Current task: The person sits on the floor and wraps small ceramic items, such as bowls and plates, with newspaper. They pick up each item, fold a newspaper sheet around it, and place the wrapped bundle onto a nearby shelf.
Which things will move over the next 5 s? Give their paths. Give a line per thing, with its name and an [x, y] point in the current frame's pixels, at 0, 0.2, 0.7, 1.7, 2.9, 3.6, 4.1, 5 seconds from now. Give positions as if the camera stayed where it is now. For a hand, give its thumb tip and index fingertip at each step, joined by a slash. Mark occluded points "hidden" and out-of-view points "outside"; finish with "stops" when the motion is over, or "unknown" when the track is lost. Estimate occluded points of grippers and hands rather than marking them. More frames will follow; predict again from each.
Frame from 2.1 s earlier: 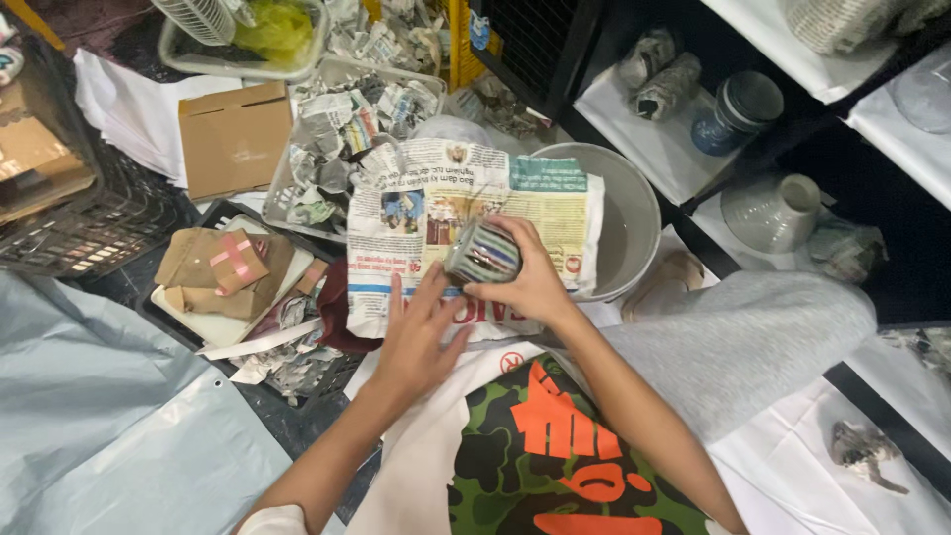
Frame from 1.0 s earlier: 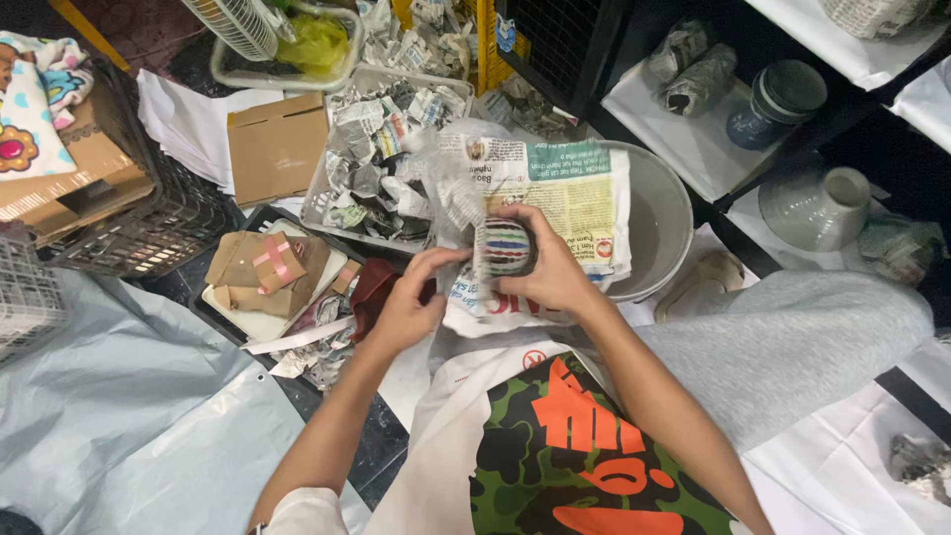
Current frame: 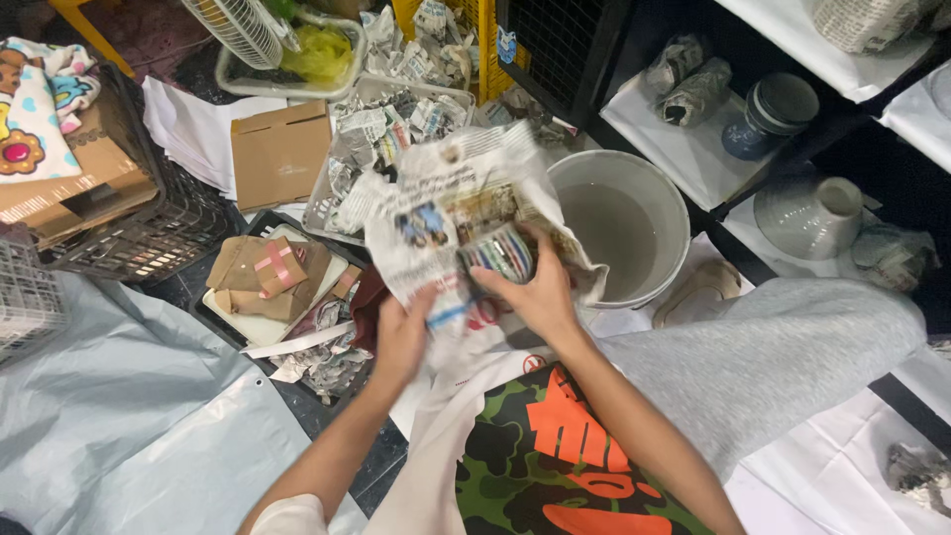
striped ceramic cup: [499, 256] [495, 259] [489, 260] [477, 260] [497, 286] [499, 274] [484, 260] hidden
newspaper sheet with red masthead and green and yellow panels: [475, 238] [491, 223] [505, 219] [501, 236] [534, 233] [534, 229] [514, 203] [484, 217]
left hand: [432, 289]/[442, 279] [458, 320]/[458, 299] [450, 301]/[449, 269] [423, 291]/[417, 259] [458, 308]/[473, 288] [489, 311]/[490, 293] [476, 286]/[476, 284] [474, 291]/[456, 273]
right hand: [480, 275]/[523, 225] [474, 284]/[510, 224] [482, 294]/[495, 239] [464, 296]/[483, 230] [486, 324]/[488, 256] [497, 297]/[490, 246] [548, 327]/[557, 274] [525, 267]/[532, 244]

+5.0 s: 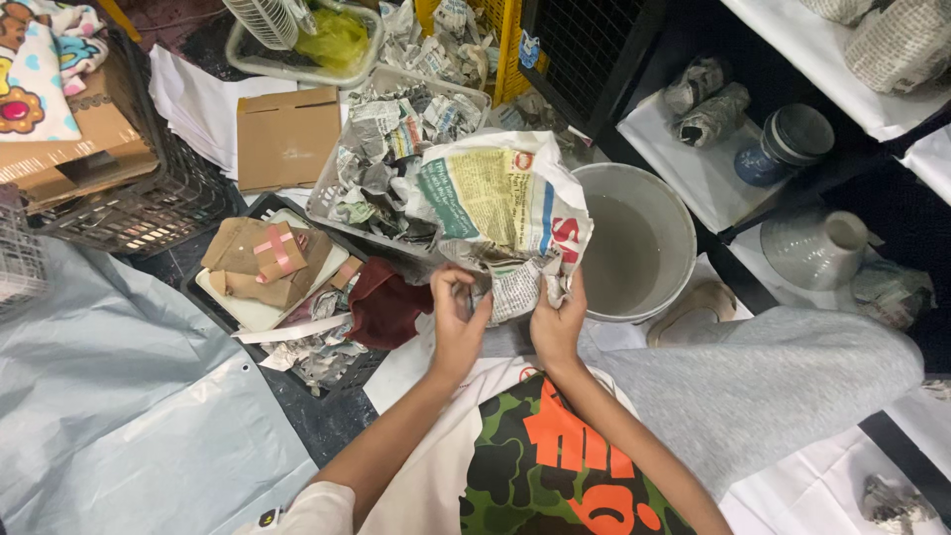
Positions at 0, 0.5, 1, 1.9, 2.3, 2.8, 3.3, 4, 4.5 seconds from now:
newspaper sheet with red masthead and green and yellow panels: [505, 223] [513, 224] [522, 223] [494, 233] [487, 233] [529, 241] [523, 289] [536, 284] [542, 303]
left hand: [489, 296]/[472, 277] [478, 277]/[470, 270] [489, 295]/[463, 252] [508, 280]/[516, 283] [510, 286]/[520, 277] [479, 272]/[480, 251] [503, 270]/[519, 256] [521, 300]/[529, 259] [522, 316]/[521, 311]
right hand: [541, 276]/[550, 254] [548, 267]/[552, 257] [556, 265]/[562, 249] [496, 318]/[528, 250] [496, 312]/[516, 255] [504, 307]/[549, 253] [530, 338]/[546, 277] [517, 331]/[544, 271] [521, 339]/[547, 271]

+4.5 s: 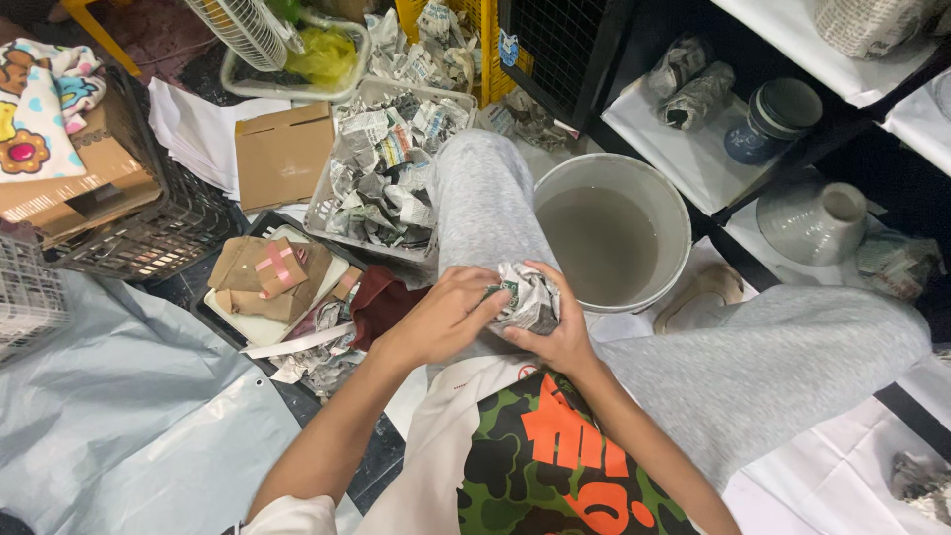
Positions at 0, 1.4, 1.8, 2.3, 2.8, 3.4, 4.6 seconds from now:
newspaper sheet with red masthead and green and yellow panels: [525, 297] [511, 313] [542, 295] [542, 324] [532, 310] [530, 311] [603, 297]
left hand: [503, 311]/[504, 306] [511, 298]/[532, 284] [529, 288]/[548, 257] [559, 319]/[554, 301] [532, 275]/[525, 298] [529, 279]/[528, 292] [621, 312]/[624, 267]
right hand: [506, 334]/[528, 265] [481, 341]/[505, 280] [524, 316]/[563, 306] [561, 286]/[549, 269] [553, 278]/[526, 266] [547, 273]/[523, 265] [637, 274]/[617, 267]

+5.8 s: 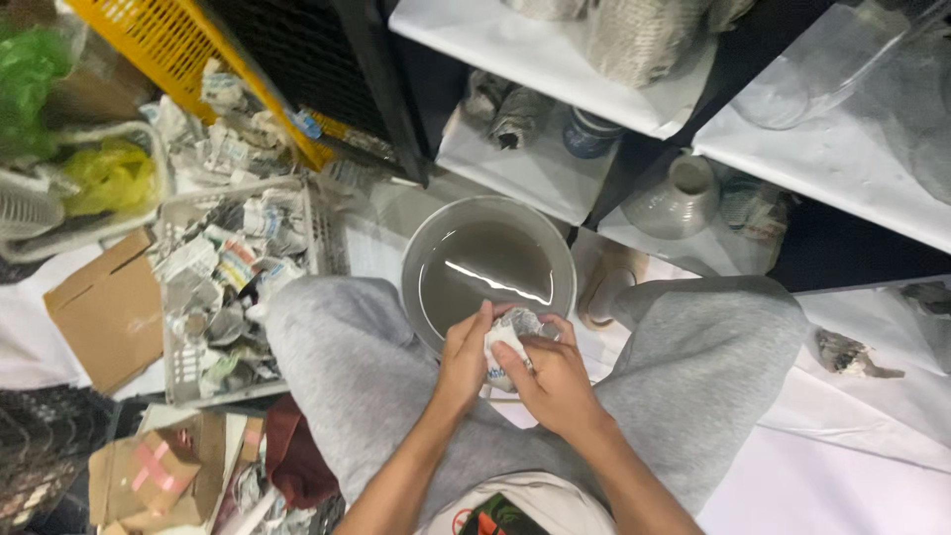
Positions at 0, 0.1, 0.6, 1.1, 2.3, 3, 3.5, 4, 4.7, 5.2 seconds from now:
newspaper sheet with red masthead and green and yellow panels: [513, 343] [525, 343] [584, 360] [855, 425] [930, 328] [901, 329] [901, 329] hidden hidden hidden
crumpled newspaper piece with blue lettering: hidden hidden hidden hidden hidden hidden hidden hidden [258, 337] [234, 349]
left hand: [483, 303]/[519, 309] [500, 303]/[527, 309] [576, 340]/[595, 319] [803, 359]/[820, 378] [824, 376]/[816, 373] [819, 403]/[809, 392] [728, 466]/[740, 453] [374, 459]/[373, 433] [306, 329]/[277, 353] [277, 364]/[234, 359]
right hand: [500, 351]/[503, 361] [507, 342]/[509, 357] [585, 345]/[580, 372] [737, 434]/[863, 421] [881, 329]/[888, 348] [846, 334]/[849, 340] [739, 378]/[754, 379] [496, 370]/[494, 359] [299, 389]/[291, 400] [312, 388]/[300, 401]

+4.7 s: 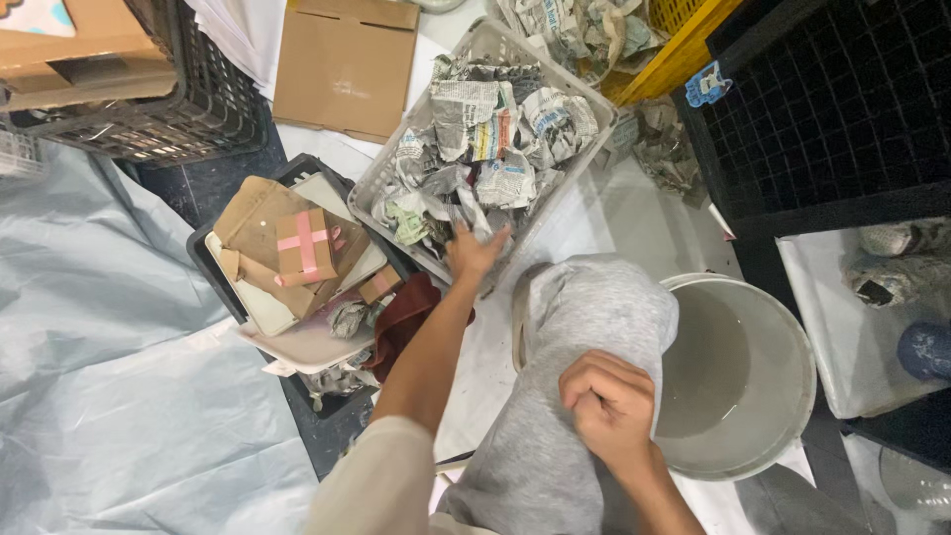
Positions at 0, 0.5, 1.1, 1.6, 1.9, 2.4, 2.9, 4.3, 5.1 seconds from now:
newspaper sheet with blue headlines: hidden hidden hidden hidden hidden hidden hidden [614, 343] [754, 513]
crumpled newspaper piece with blue lettering: [458, 201] [459, 213] [495, 183] [509, 177] stops
left hand: [504, 236]/[456, 226] [462, 246]/[436, 208] [487, 196]/[466, 192] [511, 248]/[463, 214] [524, 236]/[515, 232] [476, 230]/[463, 200] [482, 249]/[465, 233] [612, 376]/[623, 281] [718, 504]/[746, 438]
right hand: [582, 386]/[576, 397] [597, 400]/[585, 407] [600, 398]/[588, 404] [598, 402]/[589, 407] [596, 404]/[590, 411] [594, 405]/[590, 408] [587, 406]/[588, 409] [636, 425]/[695, 374] [783, 533]/[772, 502]

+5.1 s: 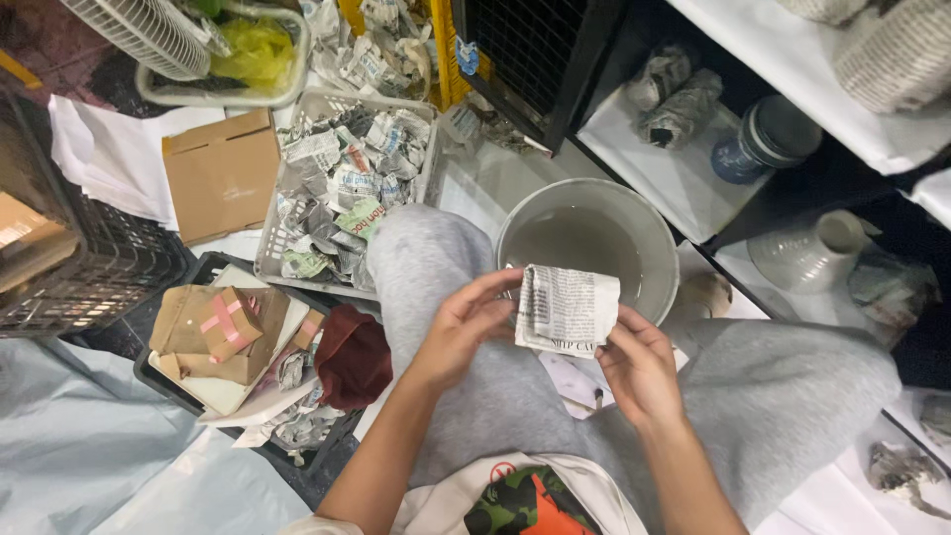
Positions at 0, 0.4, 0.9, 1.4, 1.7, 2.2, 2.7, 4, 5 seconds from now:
newspaper sheet with blue headlines: [566, 311] [578, 346] [572, 354] [564, 356] [543, 325] [584, 343] [585, 322] [593, 335] [433, 261]
left hand: [509, 304]/[517, 256] [534, 346]/[550, 307] [538, 359]/[551, 318] [542, 344]/[550, 319] [520, 310]/[534, 305] [562, 354]/[536, 294] [515, 328]/[524, 326] [521, 376]/[529, 359] [398, 344]/[379, 311]
right hand: [611, 321]/[598, 306] [619, 353]/[609, 338] [614, 355]/[601, 339] [610, 354]/[598, 343] [584, 362]/[579, 350] [591, 354]/[587, 341] [651, 344]/[670, 324] [698, 339]/[675, 315] [492, 381]/[502, 301]

